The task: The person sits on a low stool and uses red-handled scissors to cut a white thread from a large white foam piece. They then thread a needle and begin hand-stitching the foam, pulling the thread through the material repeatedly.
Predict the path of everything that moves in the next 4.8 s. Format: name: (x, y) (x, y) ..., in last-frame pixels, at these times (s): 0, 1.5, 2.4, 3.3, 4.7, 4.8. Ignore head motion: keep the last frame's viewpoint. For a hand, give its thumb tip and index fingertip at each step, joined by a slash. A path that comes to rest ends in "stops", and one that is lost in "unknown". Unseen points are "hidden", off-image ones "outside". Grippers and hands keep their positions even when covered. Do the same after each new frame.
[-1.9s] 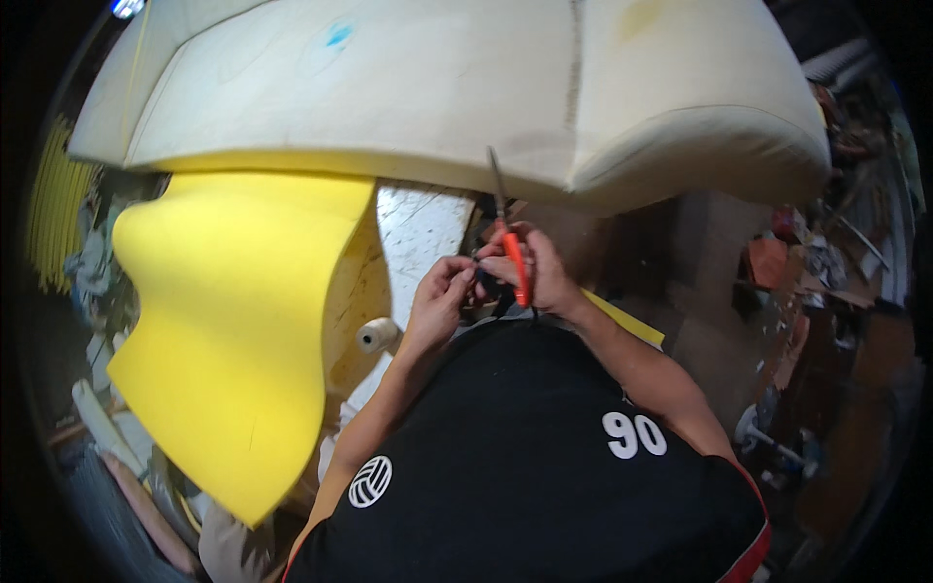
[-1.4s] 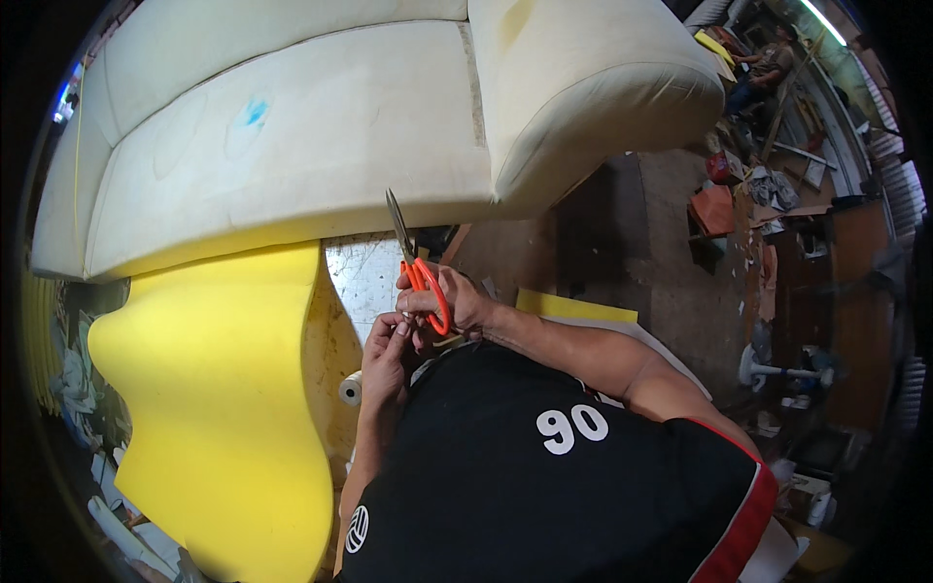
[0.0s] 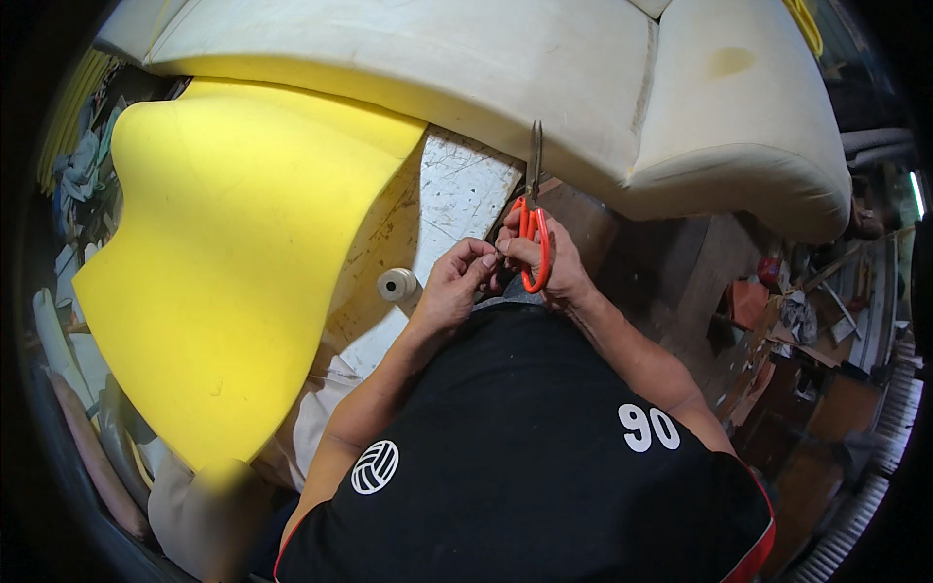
red-handled scissors: (534, 216) (606, 94) (619, 93) (611, 107) stops
spool of white thread: (398, 286) (394, 285) (446, 145) (416, 177) (448, 161) (452, 159)
left hand: (494, 257)/(497, 259) (399, 292)/(365, 290) (445, 158)/(416, 142) (406, 194)/(410, 164) (426, 100)/(448, 113) (432, 97)/(459, 119)
right hand: (506, 243)/(509, 224) (587, 120)/(602, 106) (590, 119)/(607, 102) (549, 174)/(571, 165) (444, 170)/(466, 138) (452, 167)/(475, 135)

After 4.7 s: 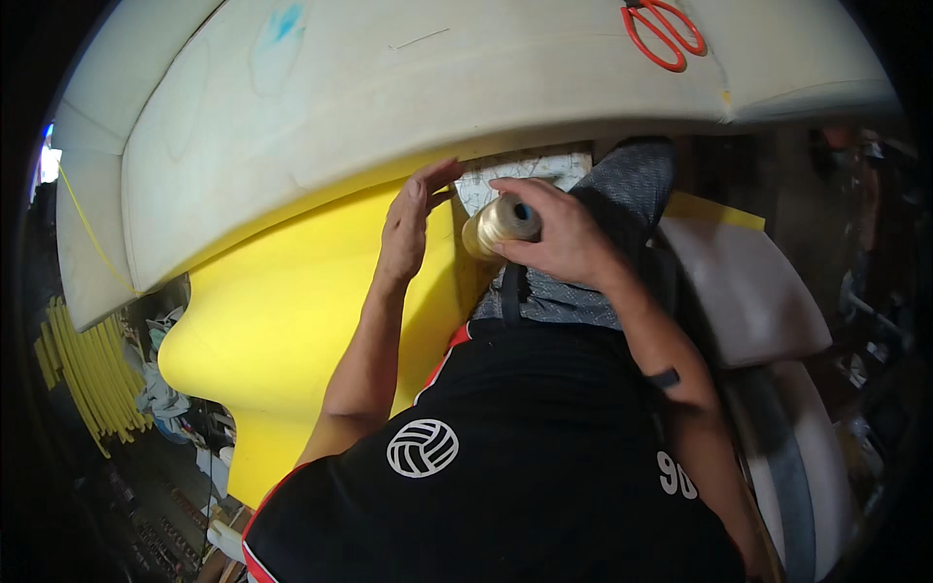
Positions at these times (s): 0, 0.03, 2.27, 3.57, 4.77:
spool of white thread: (500, 226) (506, 229) (528, 173) stops
length of white thread: hidden hidden (661, 156) (659, 148) (704, 239)
left hand: (415, 182)/(452, 160) (419, 171)/(471, 157) (565, 51)/(558, 80) (661, 22)/(636, 45) (607, 94)/(569, 103)
right hand: (505, 243)/(499, 182) (514, 244)/(510, 178) (875, 361)/(886, 348) (810, 417)/(809, 424) (816, 444)/(814, 448)

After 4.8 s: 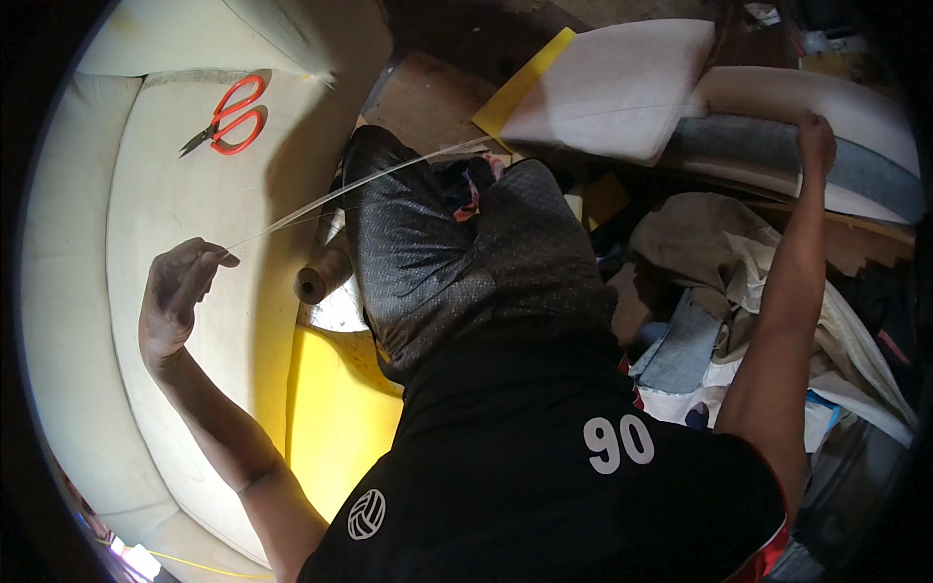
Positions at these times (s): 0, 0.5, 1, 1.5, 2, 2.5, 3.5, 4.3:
red-handled scissors: (226, 121) (226, 121) (225, 127) (353, 269) (286, 260) (342, 271) (240, 151) (240, 151)
length of white thread: (430, 156) (239, 235) (207, 239) (204, 233) (222, 237) (254, 231) (336, 218) (392, 222)
left hand: (214, 248)/(228, 264) (195, 240)/(215, 257) (154, 261)/(178, 256) (163, 245)/(189, 245) (185, 245)/(203, 229) (182, 253)/(199, 261) (315, 249)/(381, 233) (383, 256)/(429, 254)
right hand: (805, 109)/(810, 113) (469, 70)/(463, 56) (238, 120)/(240, 110) (347, 281)/(344, 223) (298, 276)/(293, 221) (327, 292)/(324, 248) (337, 208)/(354, 226) (397, 173)/(405, 200)

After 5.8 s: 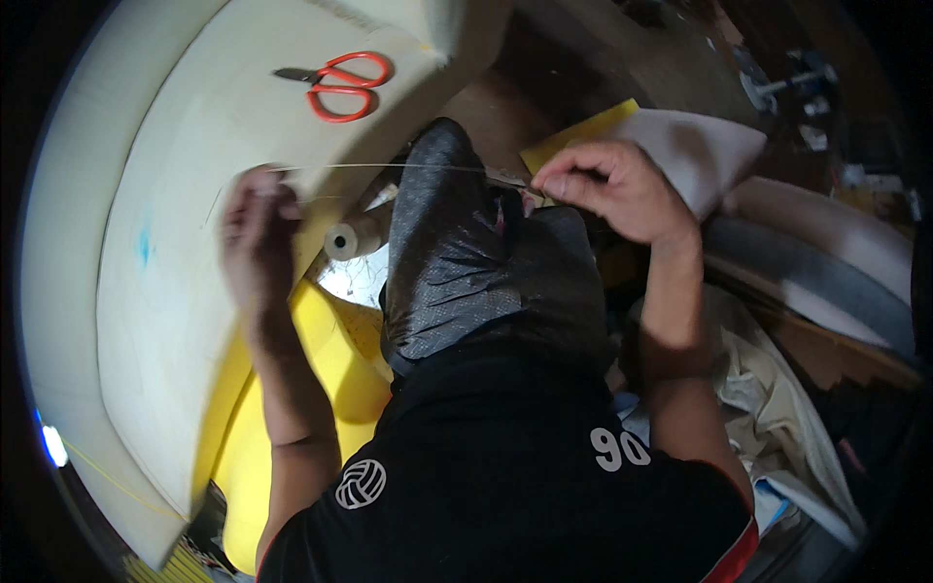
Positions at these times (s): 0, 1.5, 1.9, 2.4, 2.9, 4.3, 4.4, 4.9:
length of white thread: (408, 166) (468, 282) (475, 304) (489, 303) (521, 293) (400, 359) (397, 357) (428, 348)
long sewing needle: (213, 206) (213, 206) (213, 206) (213, 206) (213, 206) (213, 206) (224, 205) (311, 208)
left hand: (264, 184)/(278, 175) (164, 397)/(169, 401) (163, 429)/(154, 430) (422, 254)/(493, 226) (476, 317)/(484, 300) (296, 218)/(288, 191) (234, 189)/(226, 175) (209, 212)/(210, 205)
right hand: (554, 186)/(545, 183) (704, 167)/(707, 160) (694, 154)/(696, 131) (567, 279)/(527, 220) (575, 274)/(557, 244) (470, 278)/(471, 274) (472, 273)/(472, 269) (469, 267)/(468, 261)

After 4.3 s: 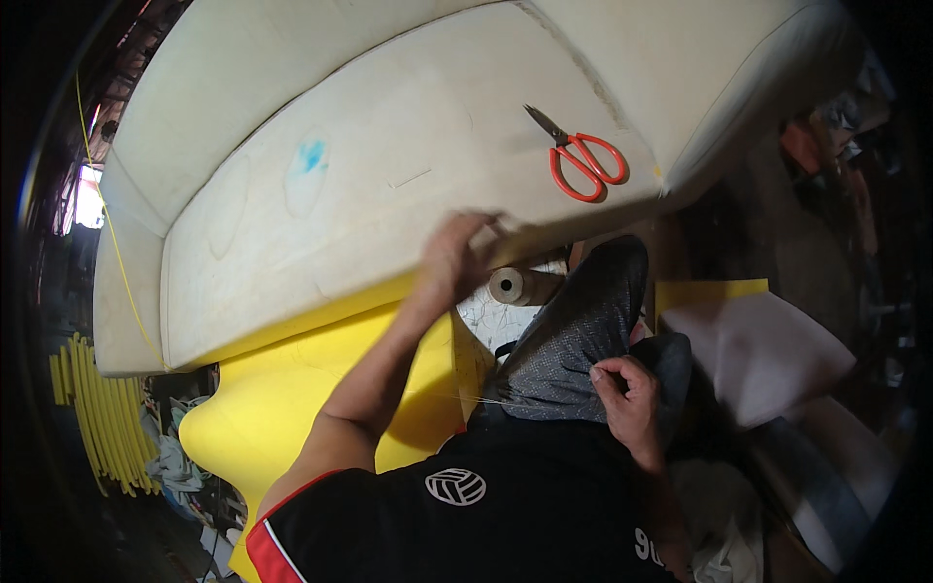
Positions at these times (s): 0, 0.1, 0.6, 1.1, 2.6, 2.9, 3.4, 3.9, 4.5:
length of white thread: (503, 402) (501, 399) (537, 408) (666, 346) (653, 356) stops
long sewing needle: (413, 178) (426, 186) (517, 248) (639, 341) (642, 360) (645, 362) stops
left hand: (493, 242)/(501, 218) (448, 178)/(447, 162) (412, 178)/(415, 174) (630, 343)/(641, 338) (638, 362)/(643, 353) (639, 366)/(646, 359) (643, 372)/(649, 365) stops
right hand: (598, 374)/(599, 371) (601, 371)/(601, 367) (605, 366)/(605, 361) (671, 355)/(670, 352) (666, 359)/(665, 349) (664, 360)/(665, 352) stops

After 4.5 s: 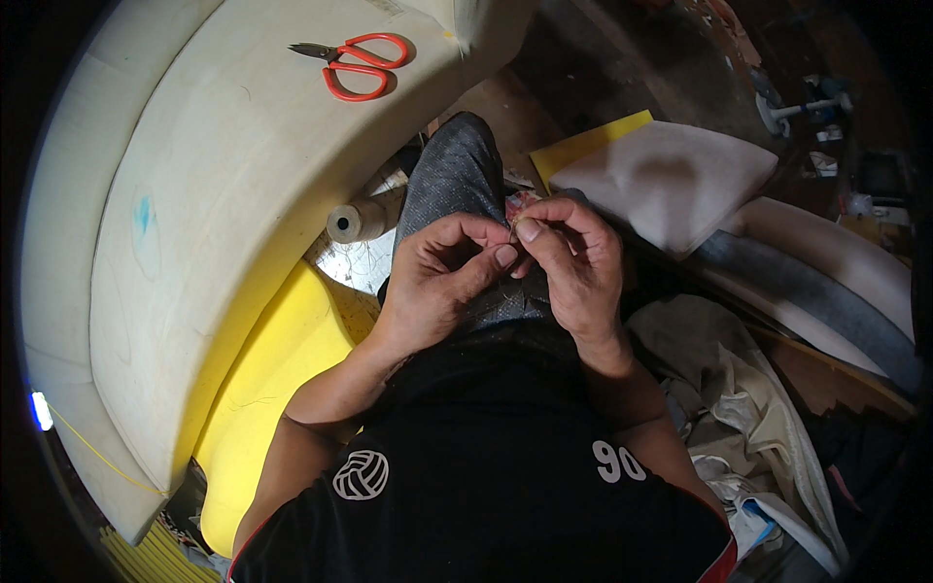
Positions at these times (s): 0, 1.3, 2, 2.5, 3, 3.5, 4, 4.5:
right hand: (530, 227)/(524, 220) (524, 234)/(518, 227) (520, 234)/(515, 226) (524, 233)/(516, 225) (522, 232)/(513, 224) (518, 230)/(510, 224) stops

